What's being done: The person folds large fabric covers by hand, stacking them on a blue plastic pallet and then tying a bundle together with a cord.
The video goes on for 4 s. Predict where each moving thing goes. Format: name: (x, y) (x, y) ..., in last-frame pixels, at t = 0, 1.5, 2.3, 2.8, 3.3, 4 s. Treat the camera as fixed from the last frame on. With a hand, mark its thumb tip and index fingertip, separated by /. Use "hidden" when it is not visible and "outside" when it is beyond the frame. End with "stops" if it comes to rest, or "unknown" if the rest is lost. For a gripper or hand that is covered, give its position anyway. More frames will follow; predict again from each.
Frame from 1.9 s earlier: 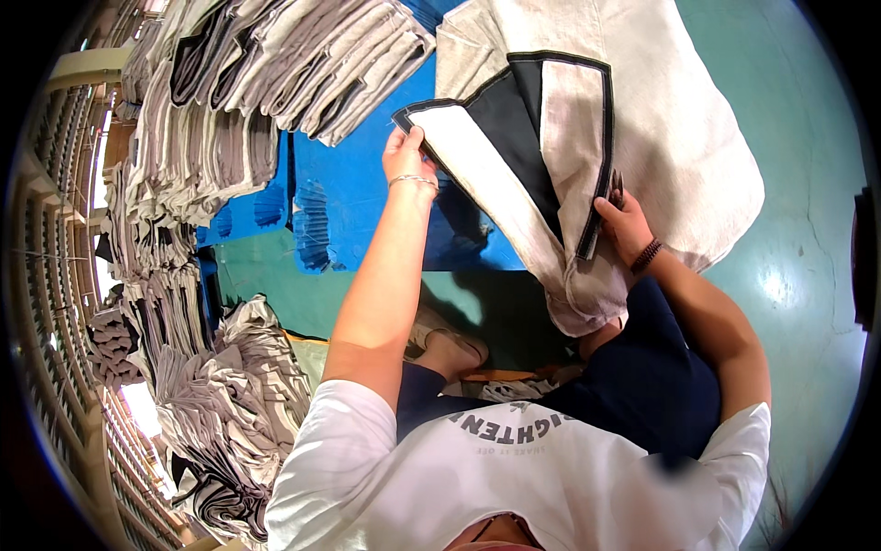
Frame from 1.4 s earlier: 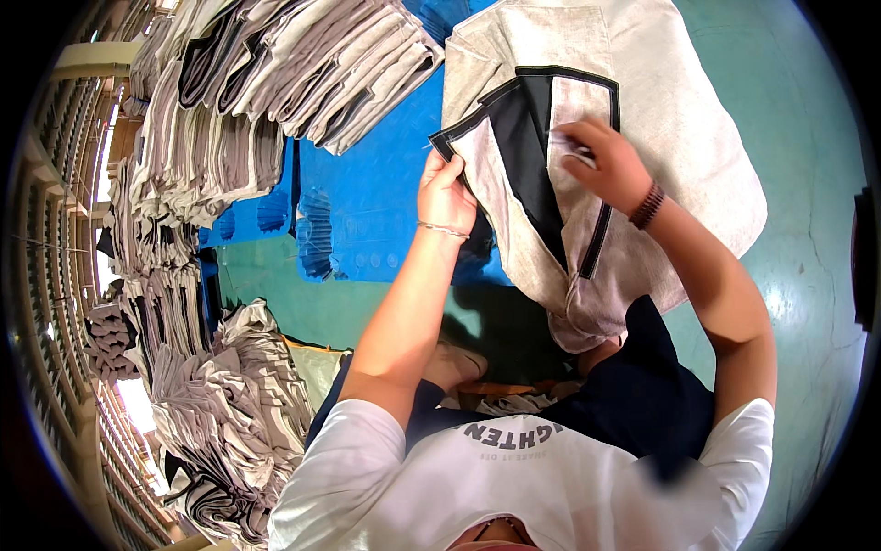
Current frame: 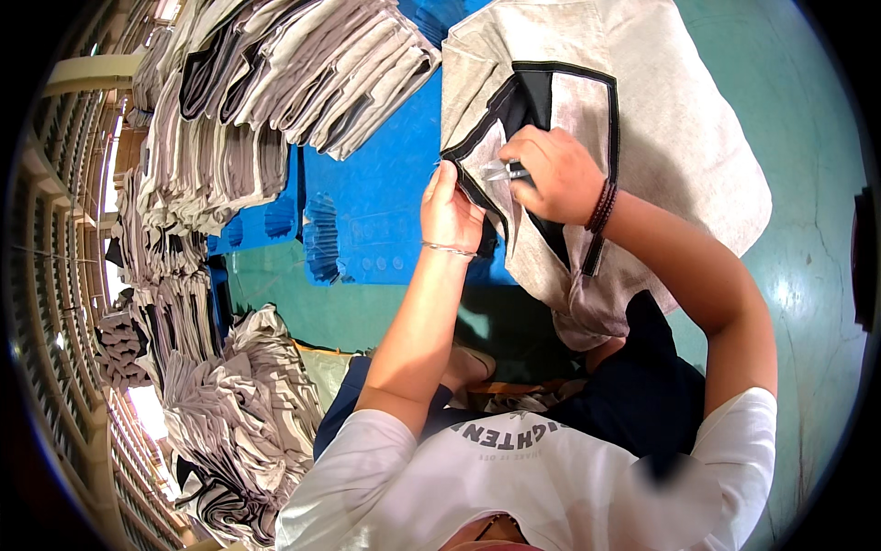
small thread snips: (507, 171) (500, 163) (490, 167) (481, 174) (479, 183) (538, 142)
left hand: (443, 160)/(466, 148) (463, 167)/(481, 156) (475, 177)/(474, 167) (489, 182)/(459, 157) (492, 185)/(456, 153) (483, 176)/(444, 151)
right hand: (520, 182)/(510, 159) (518, 171)/(506, 152) (514, 172)/(501, 154) (515, 185)/(510, 175) (515, 195)/(511, 186) (536, 158)/(541, 139)

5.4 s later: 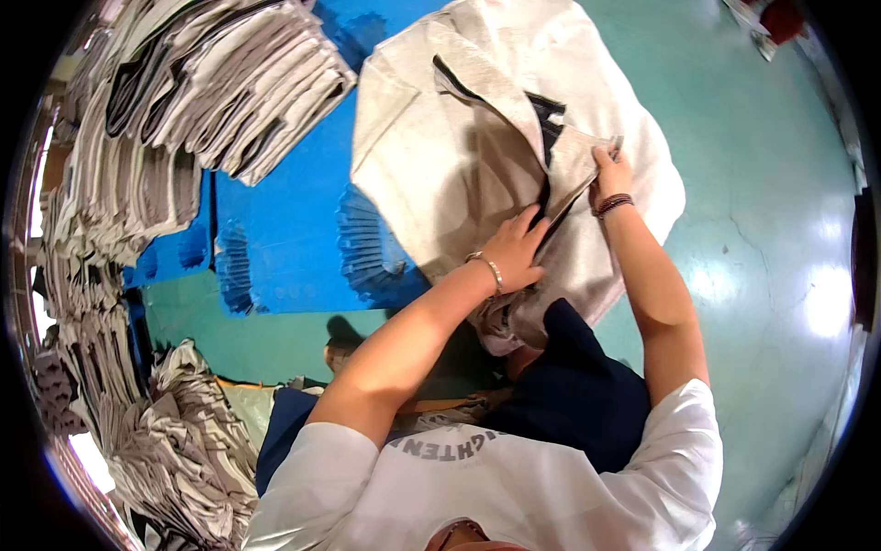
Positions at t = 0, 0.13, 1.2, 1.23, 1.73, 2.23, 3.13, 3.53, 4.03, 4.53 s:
beige fabric cover with black trim: (516, 158) (516, 160) (520, 160) (520, 160) (516, 157) (513, 154) (506, 182) (500, 167) (503, 164) (518, 166)
small thread snips: (614, 149) (617, 151) (619, 153) (618, 154) (478, 223) (538, 167) (485, 210) (491, 213) (490, 184) (532, 170)
left hand: (532, 258)/(538, 212) (532, 284)/(539, 233) unknown
right hand: (596, 150)/(601, 145) (598, 149)/(603, 147) (604, 143)/(601, 125) (604, 142)/(601, 123) (487, 220)/(467, 206) (515, 181)/(510, 174) (501, 211)/(482, 197) (505, 213)/(483, 199) (480, 198)/(467, 162) (460, 223)/(436, 212)

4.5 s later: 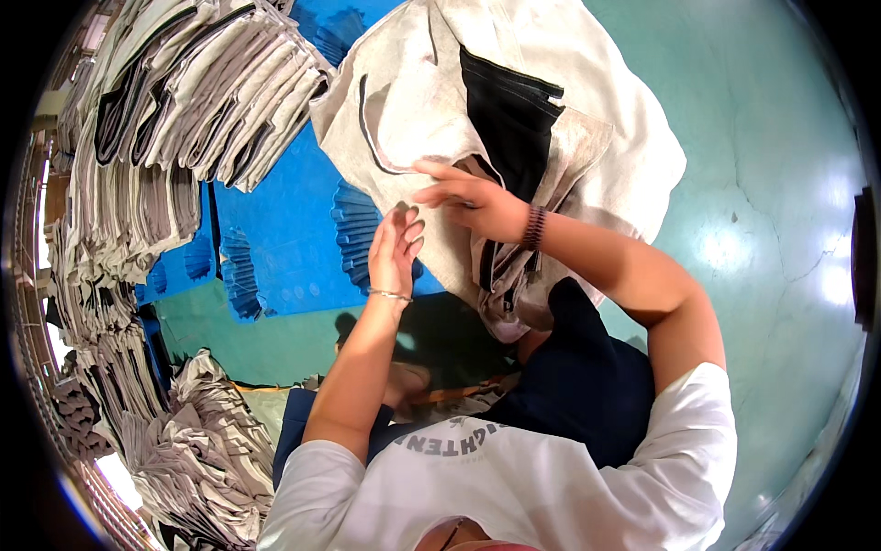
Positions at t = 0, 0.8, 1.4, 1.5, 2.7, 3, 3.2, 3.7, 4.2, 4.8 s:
beige fabric cover with black trim: (502, 145) (483, 140) (482, 144) (487, 147) (485, 172) (485, 176) (482, 171) (496, 181) outside outside
small thread snips: (521, 147) (577, 125) (537, 118) (527, 117) (650, 213) (667, 231) hidden hidden hidden hidden
left hand: (391, 221)/(399, 210) (282, 155)/(271, 147) (438, 249)/(424, 218) (428, 247)/(417, 225) (465, 328)/(475, 317) (422, 340)/(438, 336) (438, 339)/(448, 334) (447, 362)/(455, 358) unknown
right hand: (449, 210)/(422, 201) (558, 144)/(549, 122) (504, 129)/(490, 116) (517, 132)/(506, 120) (664, 186)/(650, 187) (661, 218)/(645, 220) (648, 219)/(633, 220) (681, 242)/(665, 228) unknown

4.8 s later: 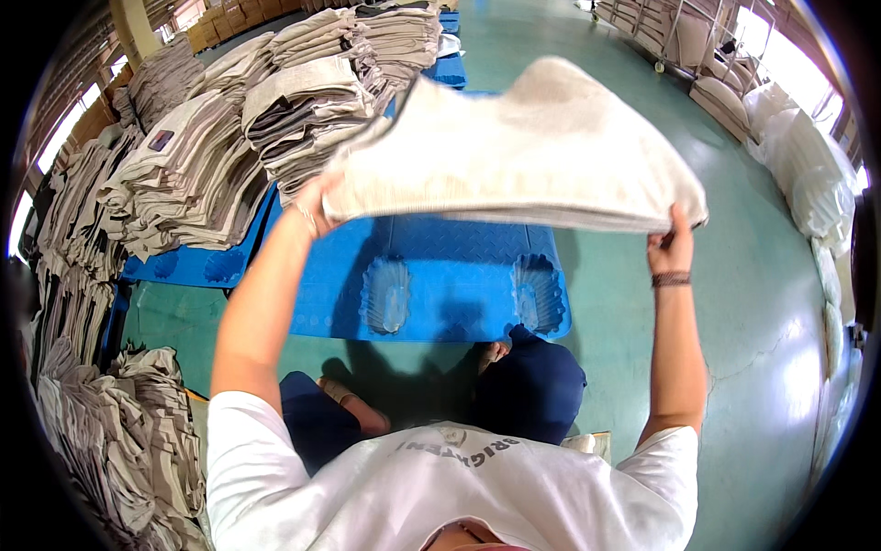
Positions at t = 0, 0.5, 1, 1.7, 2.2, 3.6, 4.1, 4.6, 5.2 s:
beige fabric cover with black trim: (516, 158) (467, 278) (484, 183) (505, 199) (483, 297) (435, 277) (476, 256) (483, 298) (446, 289)
small thread snips: hidden hidden (672, 177) (708, 268) (661, 345) hidden hidden hidden (518, 313)
left hand: (341, 173)/(353, 177) (360, 345)/(362, 347) (332, 130)/(340, 131) (312, 180)/(329, 175) (346, 318)/(358, 317) (315, 276)/(326, 271) (495, 298)/(485, 276) (464, 368)/(464, 376) (383, 297)/(383, 299)
right hand: (675, 204)/(672, 203) (593, 352)/(592, 360) (665, 154)/(667, 163) (709, 239)/(705, 246) (662, 323)/(657, 327) (445, 290)/(441, 292) (537, 265)/(528, 264) (535, 296)/(537, 298) (510, 325)/(511, 324)

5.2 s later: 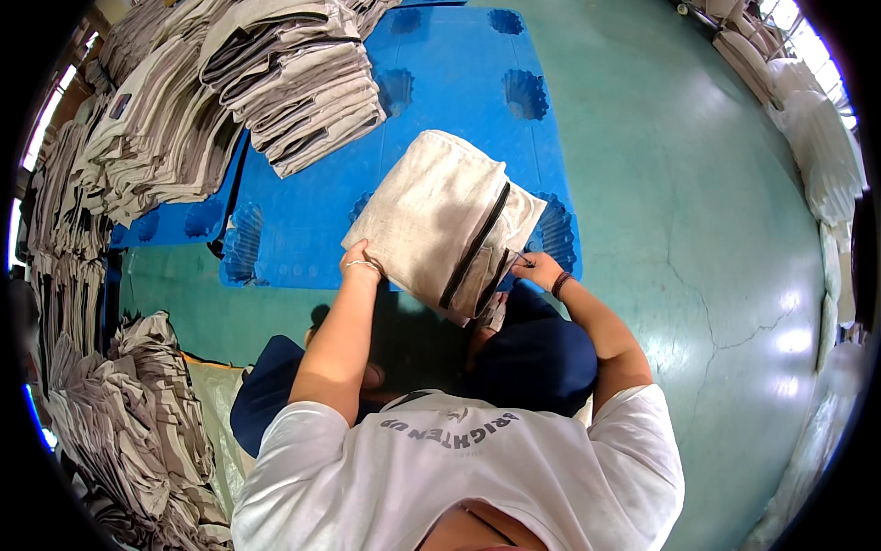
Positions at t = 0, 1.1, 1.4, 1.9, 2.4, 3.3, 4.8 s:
beige fabric cover with black trim: (443, 225) (441, 233) (438, 232) (411, 248) (341, 150) (256, 25) (256, 25)
left hand: (372, 237)/(374, 238) (444, 299)/(442, 299) (441, 303)/(441, 303) (361, 273)/(367, 262) (198, 23)/(219, 19) outside (325, 180)/(295, 161)
right hand: (513, 272)/(515, 270) (489, 205)/(500, 186) (497, 217)/(522, 200) (495, 244)/(494, 252) outside outside (413, 95)/(406, 105)

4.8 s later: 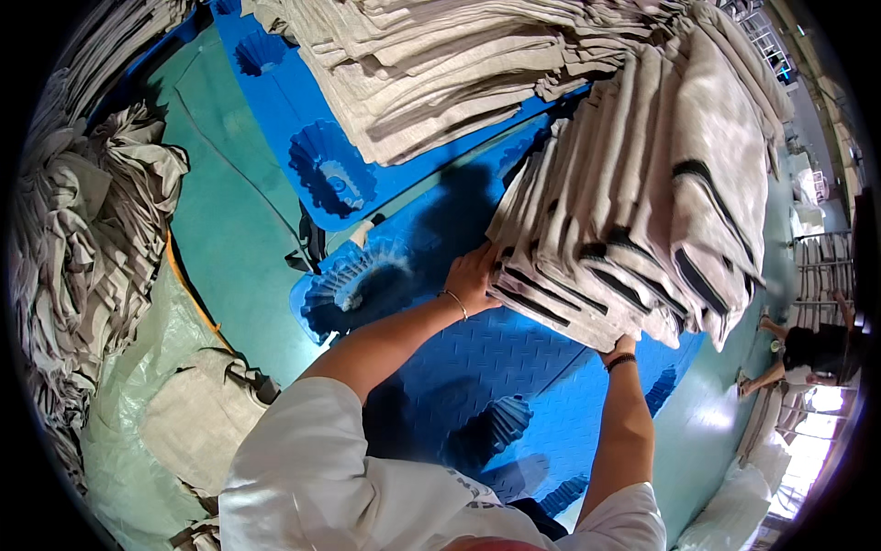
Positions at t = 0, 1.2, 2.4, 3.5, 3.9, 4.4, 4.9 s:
beige fabric cover with black trim: (716, 179) (716, 179) hidden (607, 162) (605, 160) (605, 123) (648, 69)
stack of folded beige covers: (626, 214) (626, 214) hidden (534, 187) (540, 190) (513, 150) (538, 126)
left hand: (499, 302)/(498, 245) (556, 150)/(545, 155) (552, 144)/(532, 137) (505, 92)/(481, 93) (469, 87)/(454, 99) outside unknown
right hand: (627, 315)/(612, 308) (720, 321)/(713, 321) (662, 256)/(654, 253) (627, 262)/(618, 258) (622, 245)/(611, 241) (610, 212)/(599, 206) (612, 202)/(600, 197)

